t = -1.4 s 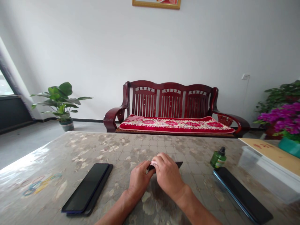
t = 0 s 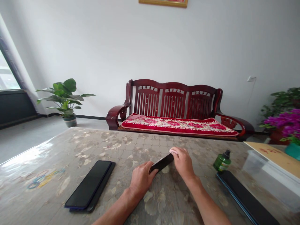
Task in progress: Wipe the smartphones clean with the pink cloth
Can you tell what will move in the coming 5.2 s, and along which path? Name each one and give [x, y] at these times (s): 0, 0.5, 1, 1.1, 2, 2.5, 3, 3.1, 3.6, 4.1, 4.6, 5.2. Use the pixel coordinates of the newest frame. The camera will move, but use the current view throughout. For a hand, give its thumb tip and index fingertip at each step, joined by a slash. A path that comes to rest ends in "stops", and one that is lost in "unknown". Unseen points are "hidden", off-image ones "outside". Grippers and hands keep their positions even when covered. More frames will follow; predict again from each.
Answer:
black smartphone: [161, 164] [161, 163] [161, 167] [163, 168] [166, 171] stops
small pink cloth: [173, 152] [176, 154] [172, 157] [172, 158] [170, 157] [165, 162] [166, 162] [166, 162] [161, 162] [162, 161] [165, 158] [167, 159]
left hand: [153, 170]/[152, 171] [154, 170]/[153, 170] [157, 181]/[158, 162] [158, 184]/[161, 164] [163, 191]/[163, 175] [163, 190]/[162, 180] [161, 191]/[162, 178] [160, 190]/[163, 177] [160, 188]/[162, 183] [162, 190]/[161, 185] stops
right hand: [172, 151]/[170, 151] [174, 153]/[173, 153] [172, 157]/[169, 157] [171, 157]/[169, 157] [172, 158]/[168, 159] [168, 161]/[164, 163] [167, 161]/[165, 162] [167, 161]/[166, 162] [163, 161]/[161, 164] [163, 160]/[162, 163] [165, 157]/[164, 160] [168, 158]/[167, 161]

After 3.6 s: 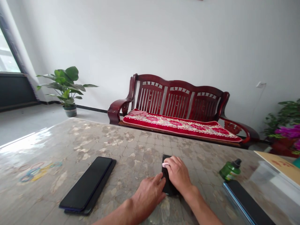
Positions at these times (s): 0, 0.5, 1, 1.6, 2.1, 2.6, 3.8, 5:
small pink cloth: [165, 164] [167, 162] [169, 160] [171, 162] [173, 157] [173, 157] [169, 157] [164, 156]
right hand: [168, 163]/[165, 166] [168, 162]/[166, 165] [170, 159]/[168, 162] [172, 161]/[171, 163] [174, 156]/[172, 159] [174, 157]/[172, 160] [171, 156]/[168, 159] [165, 156]/[163, 158]

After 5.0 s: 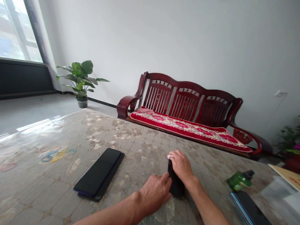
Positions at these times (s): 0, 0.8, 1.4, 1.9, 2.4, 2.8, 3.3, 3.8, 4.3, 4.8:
small pink cloth: [170, 156] [170, 165] [172, 163] [172, 163] [172, 163] [174, 161] [175, 161] [179, 159] stops
left hand: [170, 195]/[169, 186] [168, 192]/[169, 187] [167, 196]/[172, 176] [167, 196]/[168, 187] [164, 193]/[168, 194] [163, 184]/[165, 184] [170, 188]/[169, 176] [170, 197]/[168, 185] stops
right hand: [172, 156]/[169, 158] [172, 163]/[170, 166] [174, 163]/[171, 166] [174, 162]/[172, 165] [174, 163]/[171, 165] [175, 161]/[173, 164] [176, 161]/[174, 163] [180, 159]/[178, 161] [181, 158]/[178, 160] [178, 159]/[176, 161]

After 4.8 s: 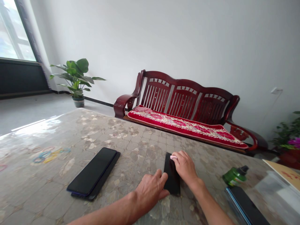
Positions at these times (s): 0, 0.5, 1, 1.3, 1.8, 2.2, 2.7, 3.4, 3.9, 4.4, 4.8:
small pink cloth: [173, 157] [168, 159] [165, 162] [168, 155] [175, 156] [174, 169] [172, 159] [168, 161] [175, 161] [178, 170] [179, 174]
left hand: [167, 195]/[164, 182] [166, 192]/[164, 185] [166, 191]/[164, 185] [164, 188]/[164, 186] [164, 188]/[164, 185] [163, 188]/[163, 188] [164, 187]/[164, 185] [164, 187]/[164, 184] [163, 188]/[164, 185] [163, 187]/[160, 178] [161, 187]/[161, 182]
right hand: [174, 157]/[172, 159] [169, 158]/[168, 160] [167, 160]/[164, 163] [170, 155]/[167, 157] [176, 157]/[174, 160] [176, 168]/[173, 171] [174, 158]/[171, 161] [170, 160]/[167, 163] [177, 160]/[174, 163] [178, 171]/[176, 173] [177, 173]/[176, 175]

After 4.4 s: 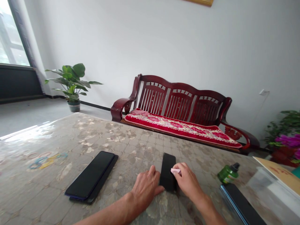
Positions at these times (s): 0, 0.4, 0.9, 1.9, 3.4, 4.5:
small pink cloth: [175, 171] [175, 174] [175, 173] [181, 165] [166, 171] [163, 175]
left hand: [160, 187]/[158, 179] [159, 188]/[159, 183] [165, 177]/[163, 179] [159, 179]/[164, 176] [160, 178]/[160, 181] [159, 178]/[160, 181]
right hand: [175, 171]/[173, 173] [174, 173]/[173, 175] [173, 172]/[172, 174] [180, 165]/[178, 164] [171, 174]/[165, 172] [169, 177]/[162, 173]

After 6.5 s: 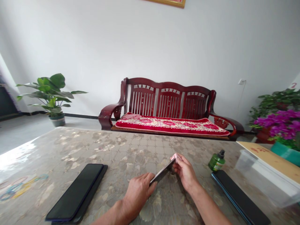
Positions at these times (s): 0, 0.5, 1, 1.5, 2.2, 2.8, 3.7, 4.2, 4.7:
black smartphone: [162, 173] [162, 171] [156, 178] [155, 176] [153, 177] [151, 177] [148, 173] [153, 171] [157, 173]
small pink cloth: [174, 157] [177, 155] [162, 172] [167, 164] [164, 166] [162, 168] [161, 172] [163, 166] [161, 169]
left hand: [152, 183]/[153, 185] [153, 182]/[155, 183] [155, 181]/[154, 185] [154, 178]/[152, 183] [152, 179]/[154, 178] [147, 175]/[151, 177] [142, 168]/[143, 168] [148, 172]/[148, 172] [151, 175]/[153, 173]
right hand: [176, 157]/[174, 157] [177, 156]/[175, 154] [167, 176]/[159, 172] [169, 168]/[163, 164] [167, 171]/[161, 168] [166, 172]/[159, 169] [157, 172]/[154, 168] [165, 167]/[158, 164] [164, 169]/[157, 167]

